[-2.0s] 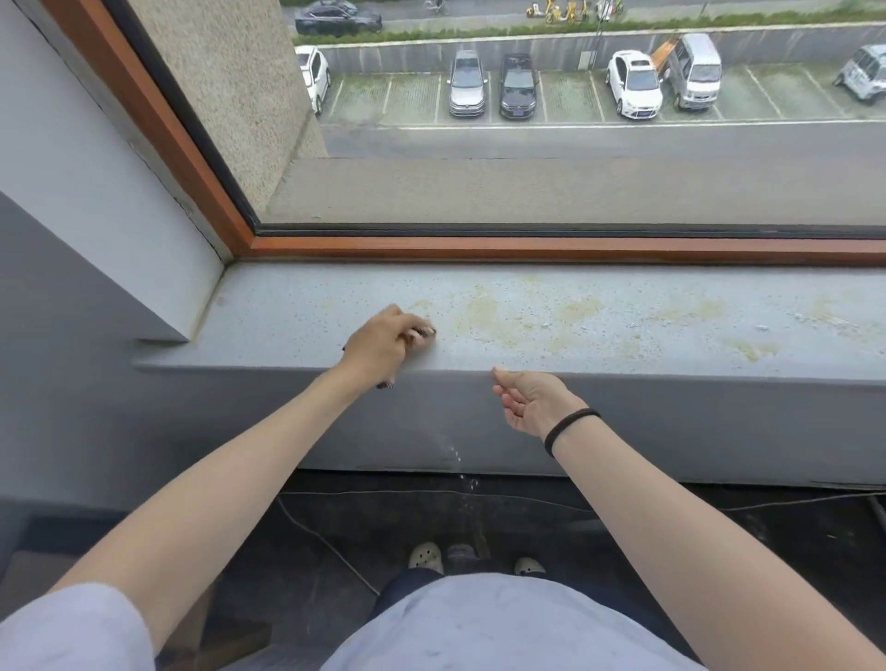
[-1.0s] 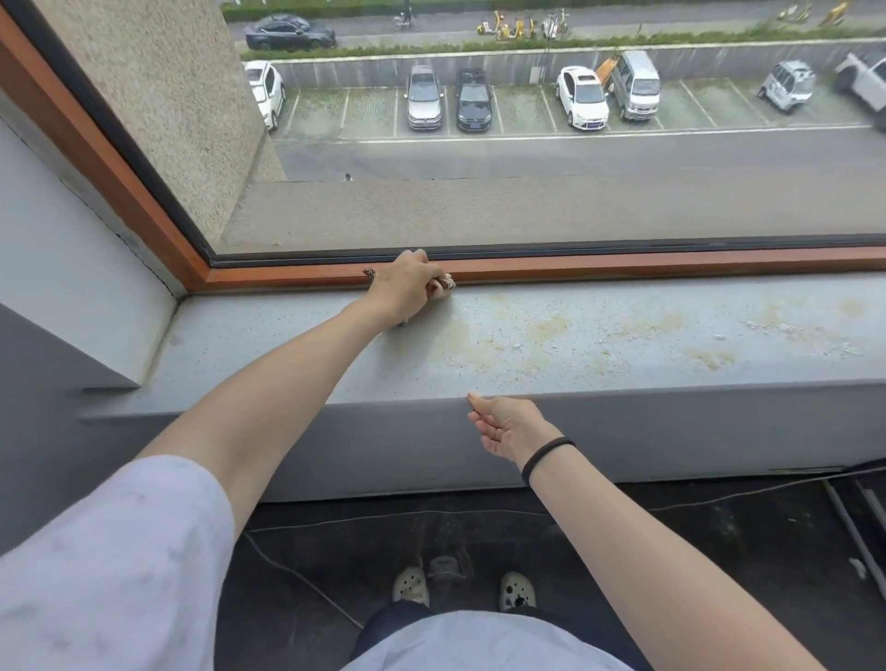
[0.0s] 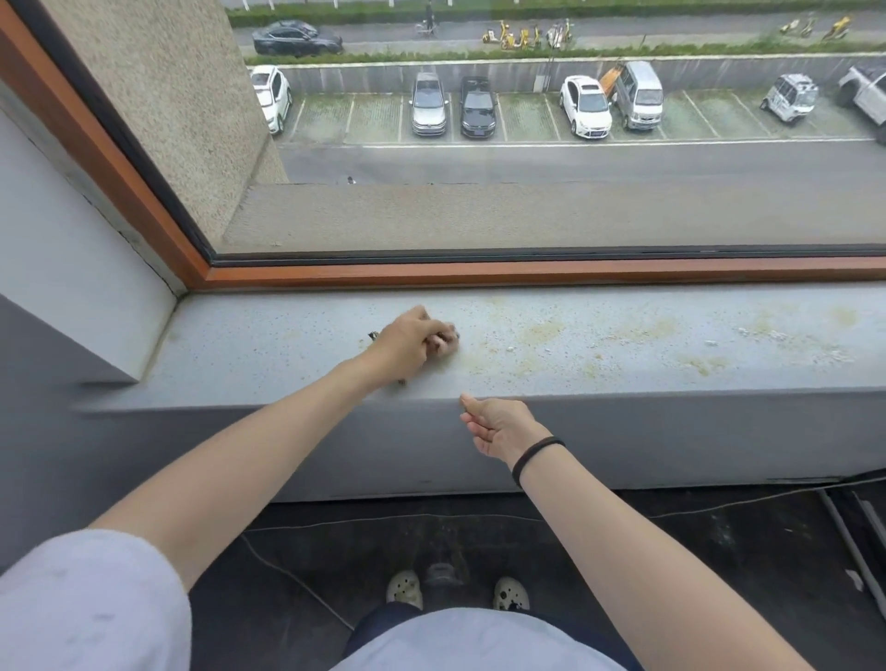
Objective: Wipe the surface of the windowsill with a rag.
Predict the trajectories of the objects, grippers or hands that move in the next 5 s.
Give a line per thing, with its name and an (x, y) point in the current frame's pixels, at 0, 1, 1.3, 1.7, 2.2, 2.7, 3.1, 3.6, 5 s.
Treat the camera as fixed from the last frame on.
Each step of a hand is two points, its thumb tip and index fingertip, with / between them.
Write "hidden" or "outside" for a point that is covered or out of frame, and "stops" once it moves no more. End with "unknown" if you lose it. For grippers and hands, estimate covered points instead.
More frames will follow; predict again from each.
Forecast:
folded brown patterned rag: (435, 346) (425, 371) (463, 399) (466, 376) (466, 302) (487, 293) (493, 342) (482, 367) (529, 327)
left hand: (423, 335)/(448, 333) (415, 356)/(439, 348) (453, 383)/(478, 388) (451, 355)/(474, 357) (462, 291)/(480, 290) (474, 291)/(492, 287) (483, 330)/(508, 325) (465, 368)/(495, 354) (513, 317)/(536, 315)
right hand: (456, 399)/(458, 407) (575, 403)/(579, 415) (596, 400)/(588, 402) (590, 402)/(590, 399) (590, 403)/(592, 399) (591, 404)/(594, 399) (594, 409)/(598, 403) (590, 424)/(593, 420) (592, 438)/(594, 433)

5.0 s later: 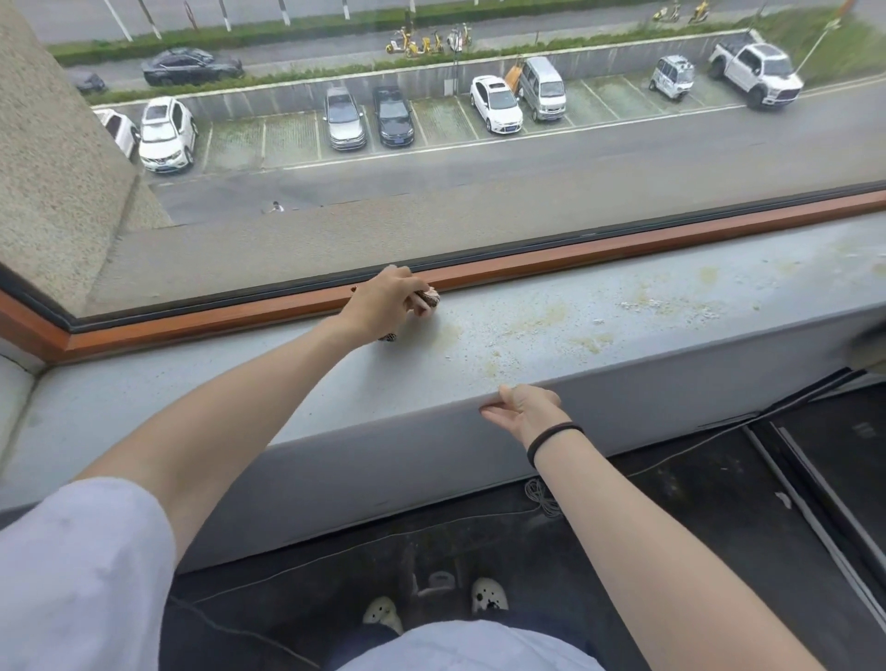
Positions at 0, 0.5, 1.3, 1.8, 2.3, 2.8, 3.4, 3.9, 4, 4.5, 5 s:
folded brown patterned rag: (418, 303) (432, 299) (429, 371) (436, 362) (477, 377) (453, 303) (473, 295) (494, 315) (507, 338) (494, 329) (492, 349)
left hand: (399, 295)/(424, 289) (422, 299)/(436, 290) (411, 364)/(439, 352) (436, 356)/(446, 346) (471, 362)/(488, 360) (434, 290)/(457, 288) (459, 290)/(482, 275) (475, 317)/(501, 297) (482, 335)/(511, 323) (474, 333)/(494, 312) (481, 358)/(494, 330)
right hand: (495, 400)/(498, 395) (497, 398)/(502, 392) (496, 398)/(500, 396) (535, 383)/(542, 397) (602, 341)/(582, 329) (565, 310)/(536, 290) (556, 277)/(520, 249) (575, 265)/(544, 249) (572, 264)/(545, 255) (568, 261)/(552, 266) (571, 263)/(537, 249)

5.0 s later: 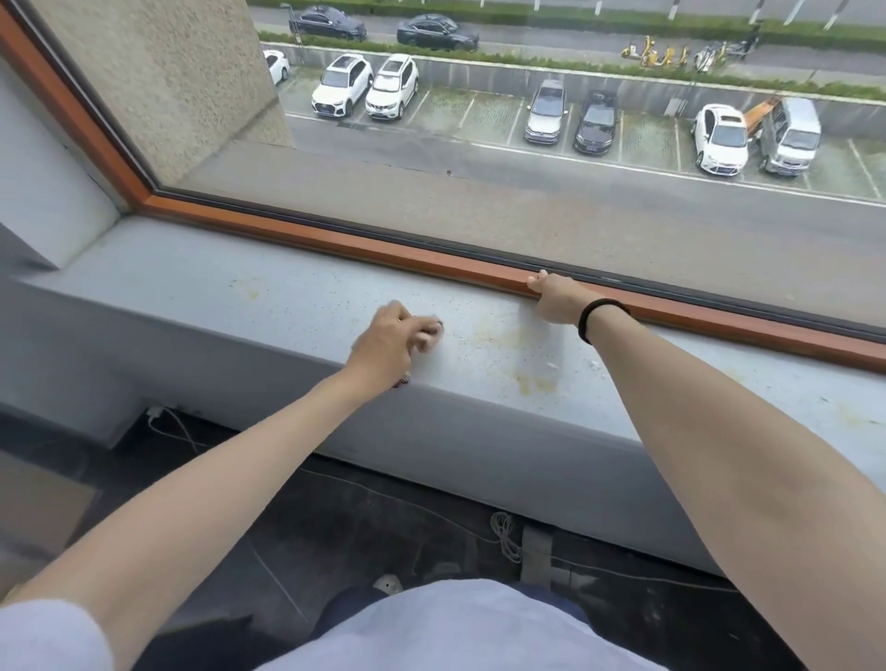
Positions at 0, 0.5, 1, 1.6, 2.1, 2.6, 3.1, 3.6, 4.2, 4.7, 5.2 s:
folded brown patterned rag: (421, 340) (417, 343) (438, 296) (481, 288) (505, 315) (484, 357) (487, 395) (499, 349) (516, 314) (567, 326) (576, 392)
left hand: (404, 343)/(432, 325) (398, 339)/(429, 321) (426, 288)/(450, 281) (473, 283)/(489, 277) (495, 307)/(522, 296) (478, 351)/(498, 343) (459, 395)/(492, 388) (479, 350)/(509, 340) (515, 305)/(517, 292) (562, 314)/(578, 308) (565, 381)/(588, 382)
right hand: (553, 297)/(533, 270) (557, 297)/(534, 270) (557, 297)/(535, 268) (562, 295)/(542, 267) (562, 299)/(544, 273) (565, 300)/(547, 275) (568, 303)/(552, 271) (659, 325)/(635, 281) (651, 329)/(632, 286) stops

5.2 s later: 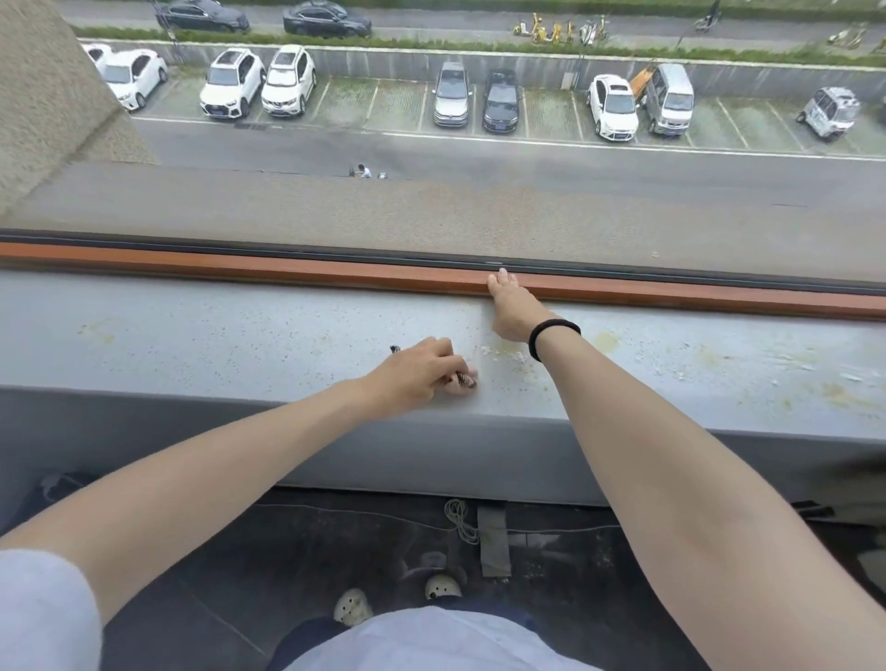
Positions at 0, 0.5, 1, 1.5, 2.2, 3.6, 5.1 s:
folded brown patterned rag: (454, 380) (447, 405) (429, 370) (415, 363) (492, 339) (496, 379) (532, 349)
left hand: (440, 372)/(465, 368) (433, 399)/(451, 394) (431, 364)/(434, 357) (403, 350)/(427, 346) (486, 329)/(494, 321) (491, 366)/(507, 362) (530, 343)/(546, 338)
right hand: (517, 309)/(499, 269) (517, 311)/(499, 272) (521, 309)/(501, 271) (562, 319)/(533, 280) (571, 313)/(552, 272) (574, 314)/(554, 273) (573, 301)/(547, 271)

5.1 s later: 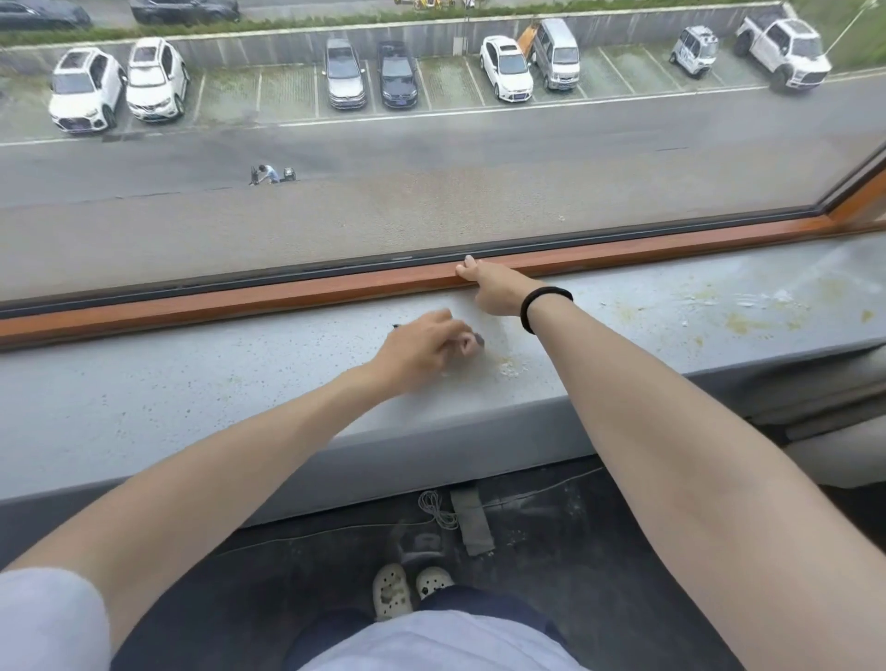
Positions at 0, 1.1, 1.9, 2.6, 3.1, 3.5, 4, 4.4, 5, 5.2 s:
folded brown patterned rag: (462, 346) (484, 408) (499, 410) (492, 331) (458, 289) (450, 282) (480, 280) (513, 294) (519, 336) (544, 357)
left hand: (459, 341)/(474, 331) (495, 390)/(512, 382) (518, 379)/(519, 394) (489, 297)/(493, 323) (454, 278)/(442, 296) (444, 267)/(434, 285) (477, 272)/(462, 276) (514, 293)/(500, 291) (535, 332)/(506, 331) (555, 344)/(539, 351)
right hand: (493, 288)/(463, 260) (584, 326)/(557, 302) (517, 361)/(525, 373) (585, 290)/(587, 312) (573, 288)/(538, 260) (564, 279)/(540, 276) (568, 282)/(531, 255) (577, 281)/(537, 252) (596, 278)/(553, 252) (598, 278)/(556, 254)

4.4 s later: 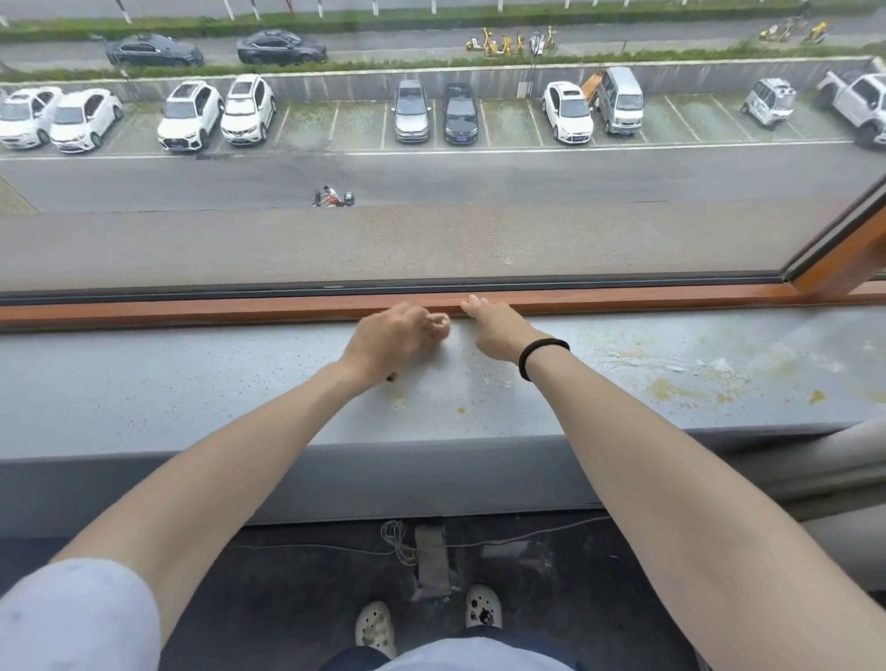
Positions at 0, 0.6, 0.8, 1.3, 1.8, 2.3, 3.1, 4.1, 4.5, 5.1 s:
folded brown patterned rag: (429, 333) (420, 376) (438, 400) (427, 409) (459, 427) (450, 392) (488, 338) (493, 365) (472, 348) (483, 379)
left hand: (428, 333)/(417, 329) (427, 374)/(415, 369) (446, 389)/(439, 393) (431, 381)/(428, 392) (467, 397)/(467, 409) (455, 361)/(460, 371) (490, 341)/(481, 331) (495, 363)/(484, 366) (477, 343)/(459, 352) (484, 377)/(469, 380)
right hand: (495, 327)/(465, 295) (512, 326)/(479, 297) (514, 327)/(482, 298) (510, 331)/(482, 299) (512, 330)/(483, 302) (520, 329)/(484, 304) (533, 325)/(494, 298) (543, 330)/(551, 298) (545, 333)/(547, 299) (581, 336)/(548, 296)

